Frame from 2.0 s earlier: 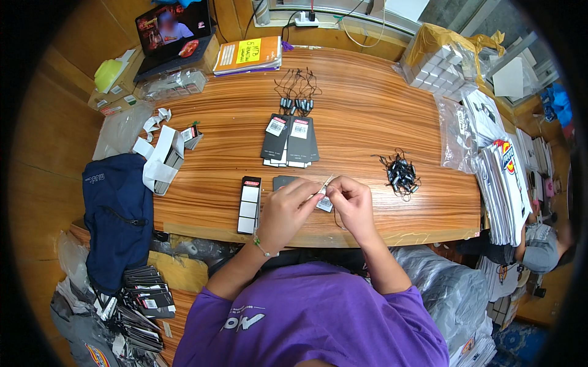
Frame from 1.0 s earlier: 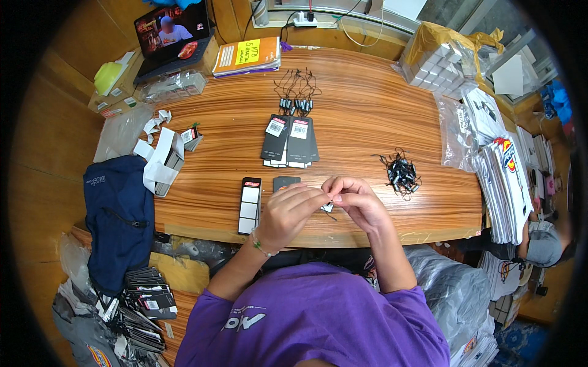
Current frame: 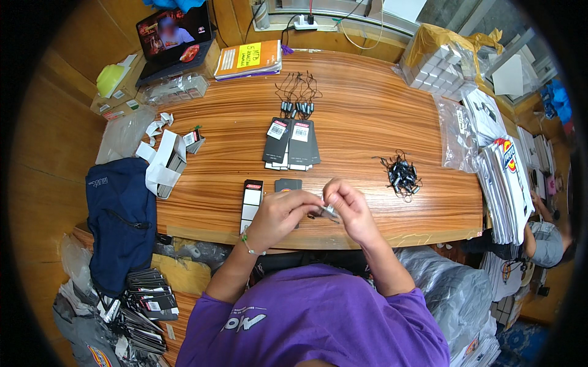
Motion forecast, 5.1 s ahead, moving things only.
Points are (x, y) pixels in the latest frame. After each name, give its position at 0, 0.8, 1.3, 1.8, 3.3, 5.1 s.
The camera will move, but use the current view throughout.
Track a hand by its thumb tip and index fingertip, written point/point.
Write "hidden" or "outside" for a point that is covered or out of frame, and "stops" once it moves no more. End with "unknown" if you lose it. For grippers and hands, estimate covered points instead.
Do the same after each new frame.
black hang tag with barcode label: (317, 211) (322, 225) (324, 220) (328, 217) (312, 226) (318, 221)
narrow black tag with white panels: (251, 206) (251, 206) (251, 206) (251, 206) (295, 210) (297, 202)
black string with plastic seal: (329, 212) (319, 215) (315, 213) (337, 217) hidden (324, 191)
left hand: (313, 209)/(319, 204) (315, 209)/(317, 200) (315, 209)/(318, 202) (290, 214)/(292, 195) (300, 201)/(299, 188) (321, 208)/(310, 194)
right hand: (327, 196)/(325, 201) (327, 199)/(326, 201) (373, 161)/(370, 164) (386, 207)/(383, 202) (316, 194)/(320, 190) (365, 167)/(358, 168)

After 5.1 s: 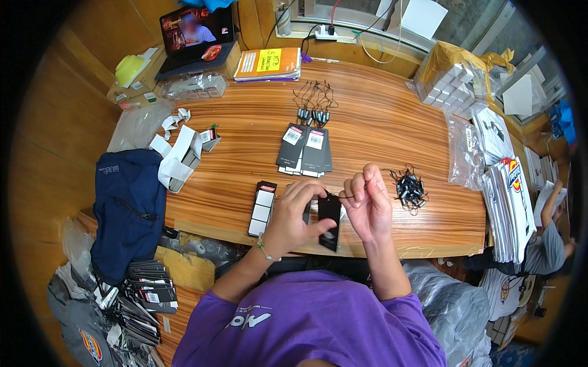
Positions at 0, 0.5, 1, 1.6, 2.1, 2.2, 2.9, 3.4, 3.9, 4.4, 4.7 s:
black hang tag with barcode label: (329, 223) (315, 207) (318, 205) (315, 210) (316, 217) (315, 219) (314, 218) (312, 225) (314, 224) (335, 212) (336, 212)
narrow black tag with white panels: (312, 202) (320, 191) hidden hidden hidden hidden hidden hidden hidden hidden hidden
black string with plastic seal: (336, 195) (339, 190) (332, 201) (324, 203) (323, 206) (324, 210) (324, 206) (322, 212) (341, 196) (359, 180) (362, 174)
left hand: (332, 211)/(323, 197) (316, 194)/(312, 187) (322, 199)/(316, 195) (322, 199)/(316, 205) (322, 199)/(315, 209) (322, 198)/(316, 209) (323, 199)/(316, 210) (319, 198)/(319, 213) (327, 207)/(323, 218) (334, 207)/(333, 187) (336, 204)/(335, 181)
right hand: (378, 174)/(371, 175) (387, 169)/(382, 169) (358, 187)/(353, 184) (328, 205)/(331, 193) (327, 208)/(331, 195) (328, 208)/(331, 194) (329, 208)/(333, 193) (327, 208)/(331, 197) (328, 211)/(328, 201) (345, 179)/(338, 178) (353, 170)/(338, 174)

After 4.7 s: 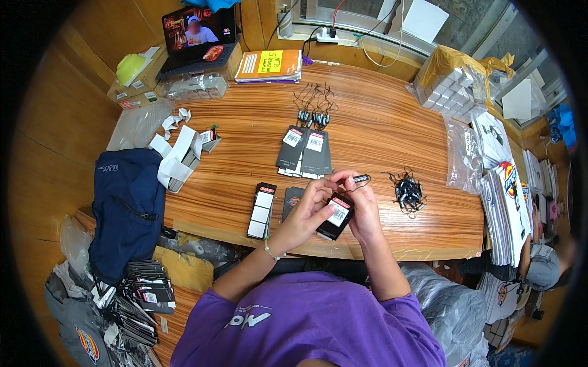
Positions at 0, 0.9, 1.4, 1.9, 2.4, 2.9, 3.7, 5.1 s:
black hang tag with barcode label: (335, 217) (301, 192) (290, 148) stops
black hang tag with colorful logo: (292, 202) (292, 202) (292, 202) (292, 202) (292, 202) (292, 202) (292, 202) (338, 219)
small barcode tag: (337, 212) (337, 212) (337, 212) (337, 212) (337, 212) (337, 212) (337, 209) (320, 219)
black string with plastic seal: (361, 179) (347, 150) (310, 112) (308, 116) (303, 117) (303, 117) hidden hidden
left hand: (335, 209)/(334, 185) (304, 180)/(310, 160) (291, 139)/(294, 123) (288, 156)/(278, 138) (313, 350)/outside outside (295, 212)/(288, 181) (311, 215)/(315, 207)
right hand: (352, 176)/(337, 179) (415, 107)/(404, 123) (339, 63)/(336, 75) (322, 65)/(319, 75) (345, 119)/(357, 101) (364, 177)/(362, 166) (337, 219)/(345, 201) (417, 186)/(418, 186)

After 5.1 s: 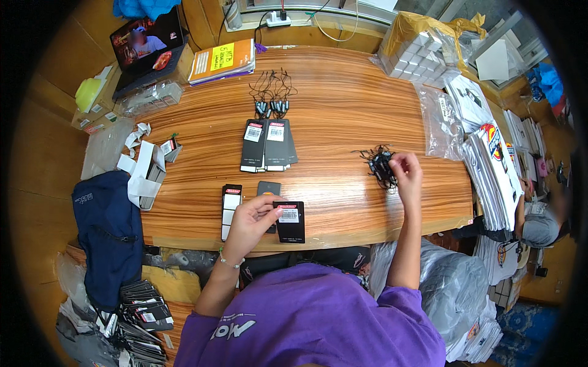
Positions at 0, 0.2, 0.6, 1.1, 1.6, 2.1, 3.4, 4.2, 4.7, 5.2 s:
black hang tag with colorful logo: (290, 222) (295, 218) (326, 217) (319, 224) (307, 221) (302, 222) (289, 194) (288, 184) (264, 166) (282, 192)
small barcode tag: (288, 214) (293, 212) (328, 216) (321, 220) (310, 217) (304, 216) (291, 191) hidden hidden hidden
black string with plastic seal: (390, 163) (410, 152) (327, 190) (321, 192) (317, 198) (312, 194) (292, 214) (293, 209) (284, 218) (296, 195)
left hand: (280, 210)/(284, 201) (285, 210)/(290, 202) (318, 212)/(325, 204) (316, 214)/(320, 208) (305, 212)/(309, 207) (301, 211)/(304, 206) (289, 189)/(288, 179) (290, 191)/(290, 177) (286, 197)/(294, 190) (285, 196)/(285, 185)
right hand: (393, 161)/(394, 161) (413, 146)/(414, 144) (330, 186)/(330, 180) (328, 181)/(332, 170) (328, 180)/(326, 174) (358, 158)/(358, 150) (301, 189)/(303, 182) (298, 179)/(304, 173) (302, 180)/(295, 174) (346, 149)/(340, 150)

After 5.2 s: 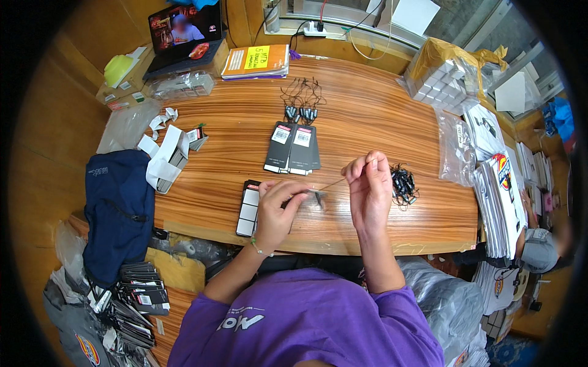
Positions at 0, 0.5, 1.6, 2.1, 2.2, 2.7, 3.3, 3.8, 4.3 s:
black hang tag with colorful logo: (306, 194) (318, 213) (307, 230) (309, 227) (311, 226) (316, 223) (307, 212) (326, 209) (303, 196)
small barcode tag: hidden (321, 210) (310, 231) (315, 226) (316, 224) (322, 221) (321, 211) (320, 203) hidden
narrow black tag with white panels: (248, 208) (248, 209) (288, 209) (293, 190) (299, 189) (298, 190) (296, 199) (295, 207) hidden
black string with plastic seal: (319, 198) (309, 192) hidden hidden hidden hidden (306, 212) (332, 189) (305, 193)
left hand: (307, 198)/(308, 188) (258, 196)/(254, 179) (296, 200)/(292, 193) (302, 203)/(301, 198) (303, 204)/(303, 198) (302, 206)/(304, 201) (305, 203)/(304, 199) (313, 205)/(306, 195) (305, 196)/(302, 190)
right hand: (372, 161)/(367, 161) (345, 181)/(342, 182) (308, 200)/(312, 186) (311, 195)/(312, 180) (313, 192)/(309, 179) (311, 192)/(308, 193) (359, 162)/(353, 165) (366, 162)/(360, 160) (332, 184)/(331, 177)

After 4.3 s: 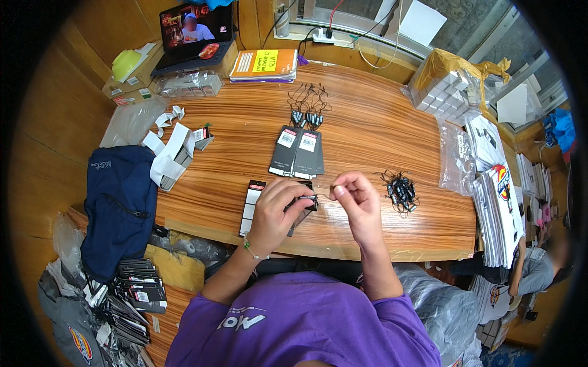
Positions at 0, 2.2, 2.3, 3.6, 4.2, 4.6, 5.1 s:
black hang tag with colorful logo: (308, 199) (311, 228) (311, 229) (302, 156) (311, 149) stops
black string with plastic seal: (310, 196) hidden hidden (339, 109) (324, 112) (328, 118) (328, 118)
left hand: (309, 199)/(306, 193) (317, 219)/(316, 218) (316, 215)/(316, 214) (307, 145)/(305, 132) (291, 134)/(280, 110) (185, 201)/(165, 190) (195, 208)/(178, 199)
right hand: (336, 189)/(335, 182) (322, 217)/(323, 200) (320, 214)/(319, 198) (357, 84)/(346, 94) (328, 91)/(320, 98) (350, 78)/(348, 76) (415, 216)/(383, 189)

